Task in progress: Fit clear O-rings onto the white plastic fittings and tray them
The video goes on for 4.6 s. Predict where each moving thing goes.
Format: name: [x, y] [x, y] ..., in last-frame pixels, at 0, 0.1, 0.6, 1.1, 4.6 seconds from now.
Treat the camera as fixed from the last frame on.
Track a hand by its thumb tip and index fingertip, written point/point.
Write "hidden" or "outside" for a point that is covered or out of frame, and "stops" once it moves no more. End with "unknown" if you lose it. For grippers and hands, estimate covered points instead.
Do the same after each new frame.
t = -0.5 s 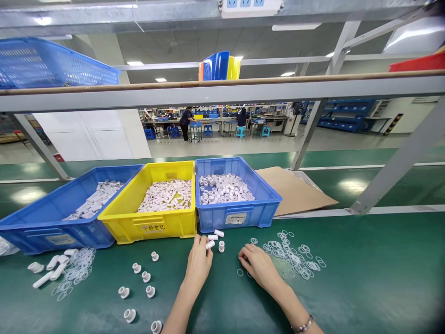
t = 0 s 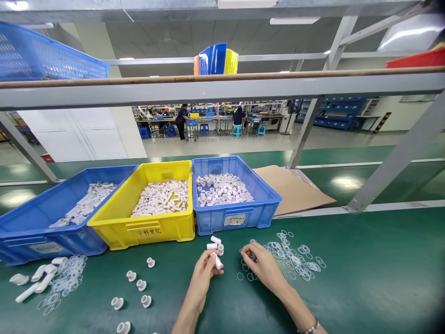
white plastic tube: [218, 262] [216, 263] [200, 257] hidden [236, 303]
left hand: [214, 252]/[220, 254] [215, 254]/[220, 256] [203, 257]/[204, 254] [212, 247]/[213, 246] [228, 291]/[231, 296]

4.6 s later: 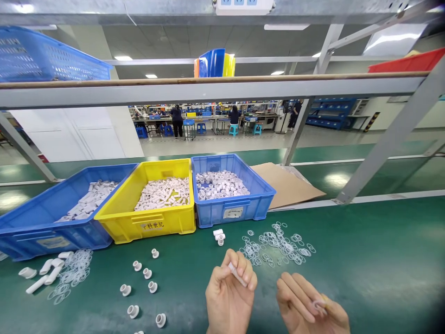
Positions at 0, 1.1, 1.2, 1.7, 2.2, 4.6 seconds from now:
white plastic tube: [237, 274] [235, 254] [234, 254] [232, 249] [231, 252] [255, 254]
left hand: [230, 266]/[232, 269] [240, 255]/[239, 249] [240, 254]/[239, 251] [231, 247]/[234, 247] [236, 250]/[238, 251] [160, 317]/[171, 302]

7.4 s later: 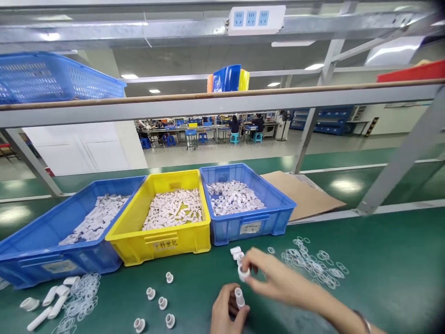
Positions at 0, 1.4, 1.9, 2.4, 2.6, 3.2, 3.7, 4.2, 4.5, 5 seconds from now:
white plastic tube: [238, 255] [238, 255] [238, 255] [238, 255] [238, 255] [238, 255] [254, 276] [249, 286] [251, 287] [252, 288]

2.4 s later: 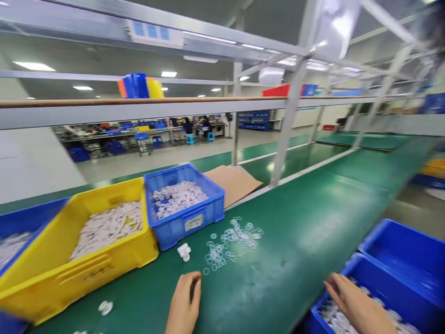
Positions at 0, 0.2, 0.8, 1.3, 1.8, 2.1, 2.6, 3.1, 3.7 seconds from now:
white plastic tube: [184, 251] [184, 251] [183, 252] [194, 266] [190, 276] [192, 277] [192, 277] [193, 279] [198, 286]
clear O-ring: hidden hidden hidden hidden hidden hidden hidden [204, 270] [197, 279]
left hand: [199, 284]/[201, 279] [184, 280]/[188, 276] [180, 278]/[186, 277] [187, 276]/[191, 270] [189, 278]/[191, 276] [191, 279]/[192, 277] [190, 277]/[193, 276] [192, 280]/[194, 279] [198, 289]/[198, 275]
right hand: [328, 286]/[330, 290] [233, 258]/[233, 263] [189, 250]/[186, 249] [198, 270]/[199, 269] [212, 266]/[212, 272] [207, 272]/[206, 278] [207, 272]/[205, 275] [210, 269]/[204, 267] [199, 273]/[200, 281]

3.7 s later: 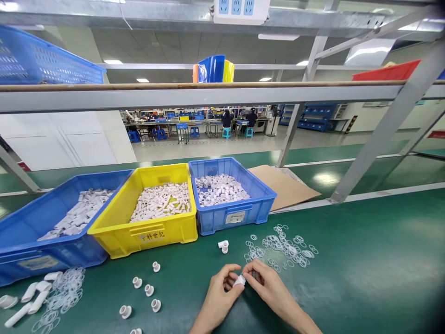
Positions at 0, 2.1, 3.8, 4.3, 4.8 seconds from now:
white plastic tube: [239, 281] [256, 287] hidden hidden hidden
left hand: [243, 286]/[242, 271] outside/[185, 326] unknown
right hand: [246, 271]/[245, 279] [262, 282]/[253, 283] [202, 191]/[205, 190] [199, 199]/[201, 197] [210, 194]/[213, 196]

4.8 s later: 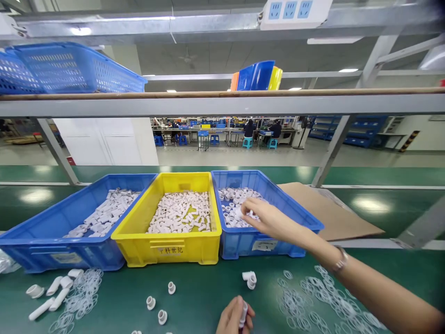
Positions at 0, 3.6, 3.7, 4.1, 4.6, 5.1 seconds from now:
white plastic tube: [248, 276] [248, 276] [248, 276] [248, 276] [274, 298] [271, 329]
right hand: [242, 216]/[244, 218] outside [322, 329]/outside [274, 283]/[266, 280] [287, 306]/[285, 308] [305, 277]/[302, 280]

